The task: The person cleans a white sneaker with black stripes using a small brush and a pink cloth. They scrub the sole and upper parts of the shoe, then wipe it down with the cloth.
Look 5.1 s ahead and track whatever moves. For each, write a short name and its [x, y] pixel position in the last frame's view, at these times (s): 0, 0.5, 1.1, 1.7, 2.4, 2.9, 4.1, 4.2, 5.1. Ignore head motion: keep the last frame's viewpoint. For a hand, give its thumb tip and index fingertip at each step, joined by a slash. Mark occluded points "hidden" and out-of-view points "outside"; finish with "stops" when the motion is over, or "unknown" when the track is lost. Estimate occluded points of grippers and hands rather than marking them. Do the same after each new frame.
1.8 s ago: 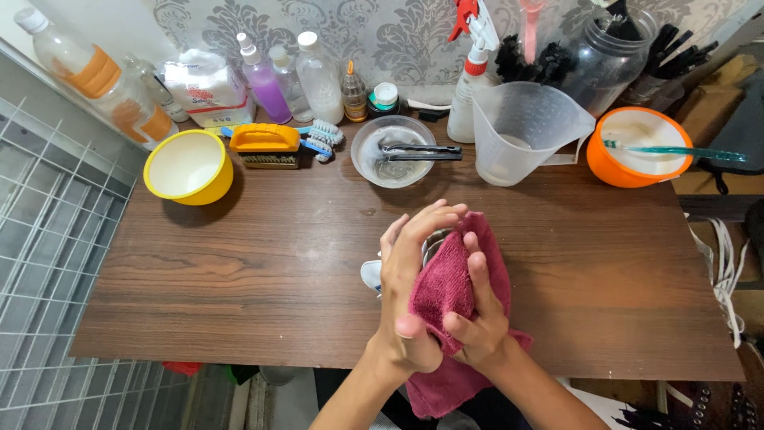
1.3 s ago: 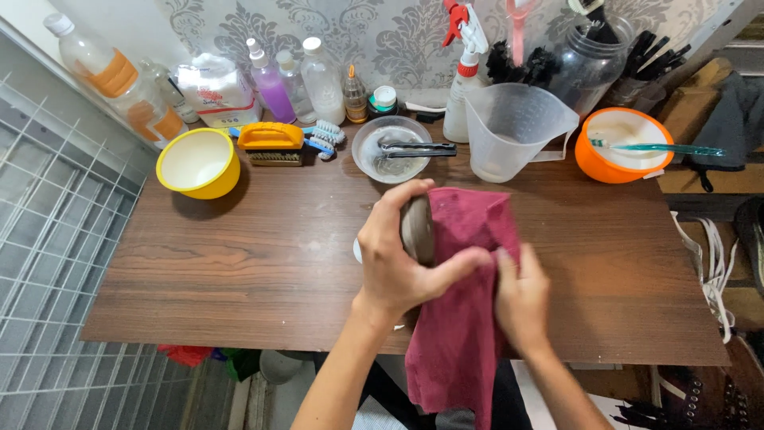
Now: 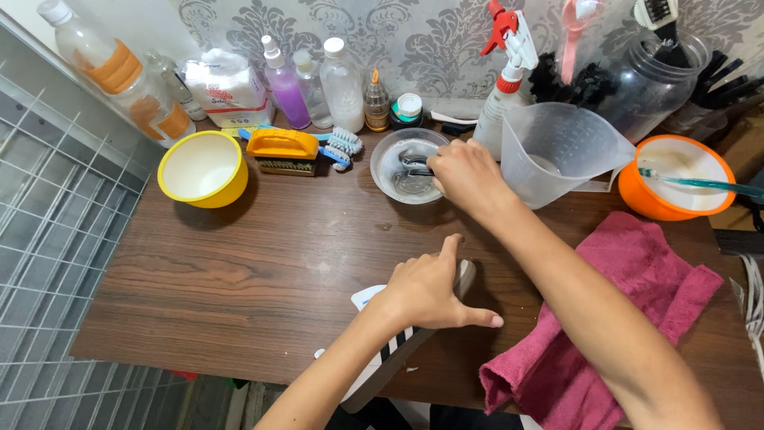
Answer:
white sneaker with black stripes: [400, 334] [389, 315] [386, 324] [411, 353] stops
small black scrubbing brush: [427, 170] [443, 183] [461, 182] [502, 312] [499, 317] [507, 307] [506, 280] [499, 304] [481, 344]
left hand: [496, 324]/[454, 242] [430, 387]/[362, 306] [393, 377]/[320, 333] [405, 406]/[354, 397] [350, 417]/[351, 395] [363, 412]/[355, 398] [386, 411]/[344, 397] outside/[345, 396] [430, 400]/[357, 406]
right hand: [436, 177]/[439, 172] [467, 186]/[460, 174] [481, 196]/[475, 180] [508, 268]/[531, 296] [499, 279]/[512, 297] [510, 272]/[521, 292] [511, 250]/[523, 270] [502, 268]/[513, 290] [496, 299]/[507, 321]

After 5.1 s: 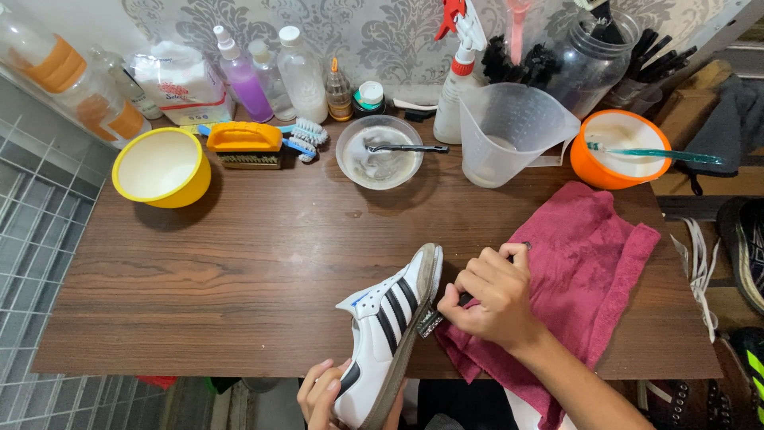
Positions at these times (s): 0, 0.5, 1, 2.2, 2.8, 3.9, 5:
white sneaker with black stripes: [388, 328] [389, 335] [392, 335] [400, 330] [395, 330] [419, 321] [418, 316]
small black scrubbing brush: [448, 309] [456, 280] [464, 278] [449, 326] [446, 323] [461, 373] [465, 342]
left hand: [406, 372]/[335, 384] [409, 376]/[338, 385] [412, 381]/[345, 389] [419, 367]/[356, 388] [420, 361]/[323, 385] [450, 359]/[357, 366] [453, 354]/[350, 356]
right hand: [462, 270]/[474, 290] [472, 254]/[483, 276] [480, 257]/[489, 281] [458, 286]/[472, 313] [453, 290]/[465, 319] [460, 318]/[484, 347] [464, 296]/[484, 323]

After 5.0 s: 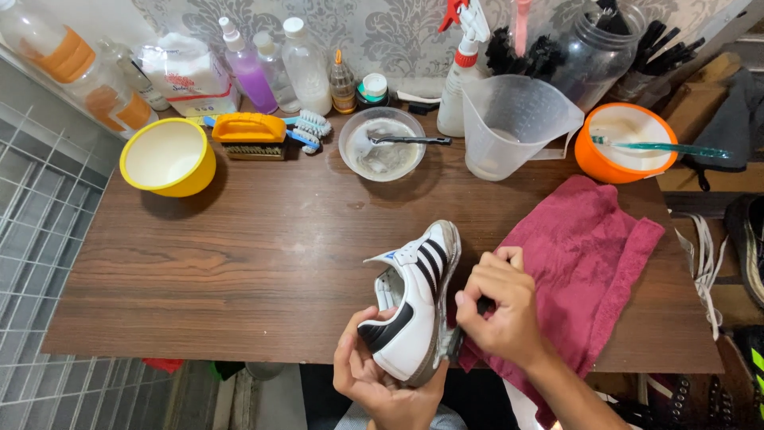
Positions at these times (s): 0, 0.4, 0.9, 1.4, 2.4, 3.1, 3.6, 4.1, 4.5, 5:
white sneaker with black stripes: [415, 301] [427, 309] [456, 295] [455, 292] [446, 287] [416, 319] [392, 337] [384, 340] [380, 337] [377, 330]
small black scrubbing brush: [462, 327] [497, 345] [528, 368] [537, 330] [524, 325] [496, 340] [452, 330] [438, 299] [439, 178] [397, 155]
left hand: [450, 339]/[348, 339] [469, 328]/[358, 341] [496, 326]/[409, 306] [499, 304]/[408, 291] [508, 307]/[387, 289] [458, 343]/[344, 350] [372, 388]/[326, 399] [381, 387]/[315, 397] [391, 379]/[304, 387] [411, 382]/[299, 384]
right hand: [462, 282]/[482, 309] [495, 292]/[516, 327] [545, 314]/[556, 342] [562, 273]/[571, 305] [543, 275]/[555, 301] [502, 280]/[522, 311] [455, 298]/[473, 323] [434, 279]/[453, 298] [441, 165]/[459, 186] [421, 176]/[412, 162]

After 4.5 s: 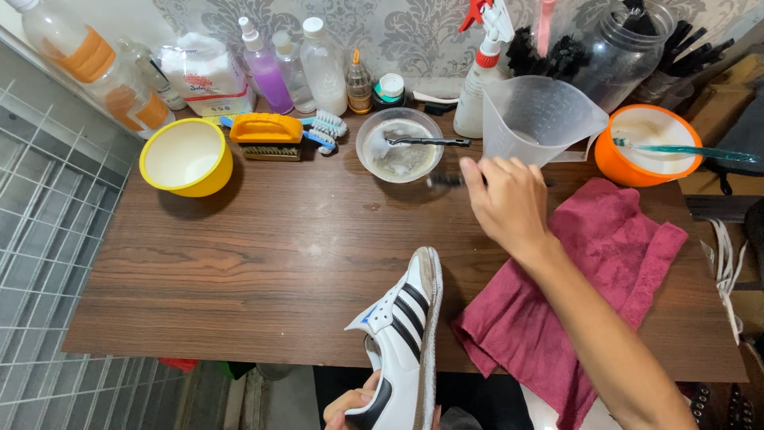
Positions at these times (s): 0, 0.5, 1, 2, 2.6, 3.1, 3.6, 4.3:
white sneaker with black stripes: [402, 340] [399, 334] [426, 303] [432, 300] [408, 304] [407, 307] [404, 312] [395, 314]
pink cloth: [573, 293] [573, 293] [593, 308] [536, 303] [508, 301] [501, 315] [504, 313] [488, 300]
small black scrubbing brush: [463, 182] [421, 158] [440, 155] stops
left hand: [413, 384]/[327, 389] [434, 387]/[322, 386] [473, 339]/[354, 320] [480, 336]/[369, 292] [451, 341]/[339, 303] [431, 348]/[380, 336] [436, 359]/[369, 338] [417, 368]/[346, 344]
right hand: [463, 168]/[480, 190] [442, 179]/[433, 164] [553, 341]/[562, 327] [529, 339]/[508, 309] [481, 313]/[456, 295] [474, 365]/[438, 340] [465, 337]/[439, 326] [445, 322]/[427, 307]

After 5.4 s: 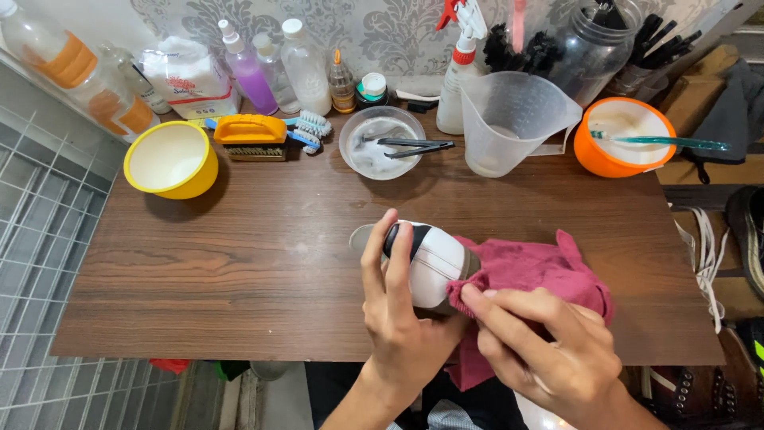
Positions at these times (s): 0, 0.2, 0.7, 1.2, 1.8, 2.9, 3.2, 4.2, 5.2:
white sneaker with black stripes: [430, 265] [417, 248] [410, 238] [371, 238] [348, 224] [331, 248] [327, 243] [314, 262] [315, 267]
pink cloth: [525, 289] [511, 292] [493, 264] [471, 271] [457, 253] [457, 344] [397, 325] [386, 343] [410, 349]
left hand: [472, 274]/[397, 227] [460, 258]/[390, 205] [428, 248]/[389, 196] [405, 276]/[336, 174] [302, 267]/[327, 182] [365, 311]/[306, 211] [288, 276]/[309, 213] [235, 274]/[265, 242] [254, 263]/[263, 244]
right hand: [480, 319]/[464, 298] [480, 328]/[470, 302] [458, 288]/[454, 275] [450, 262]/[439, 245] [396, 275]/[373, 267] [493, 277]/[484, 263] [375, 285]/[359, 267] [374, 299]/[359, 286] [397, 290]/[381, 279]

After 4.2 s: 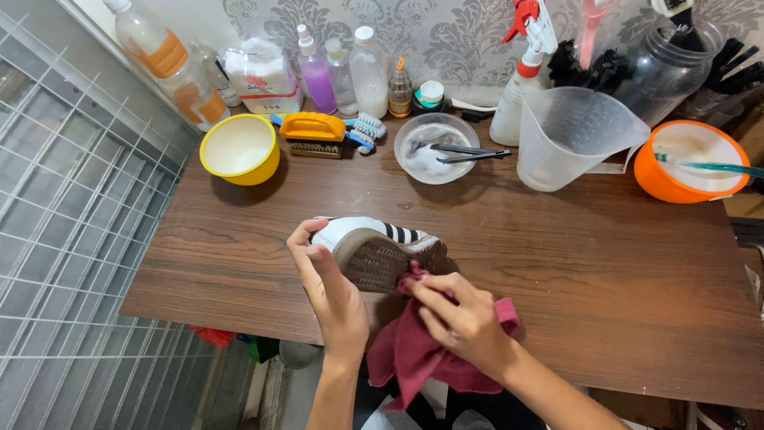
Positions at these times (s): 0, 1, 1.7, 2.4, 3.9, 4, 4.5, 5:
white sneaker with black stripes: [376, 253] [376, 258] [386, 303] [401, 301] [394, 291] [394, 297] [393, 297] [401, 304]
pink cloth: [432, 340] [454, 350] [412, 355] [517, 325] [549, 299] [551, 306] [553, 305] [564, 320]
left hand: [312, 253]/[331, 230] [327, 246]/[329, 232] [386, 366]/[331, 271] [388, 375]/[342, 294] [376, 347]/[329, 301] [378, 346]/[330, 301] [367, 341]/[324, 294] [382, 357]/[330, 307]
right hand: [423, 297]/[411, 283] [445, 292]/[431, 279] [436, 335]/[418, 315] [584, 261]/[575, 238] [473, 290]/[456, 265] [473, 282]/[454, 263] [490, 268]/[472, 245] [482, 293]/[470, 272]

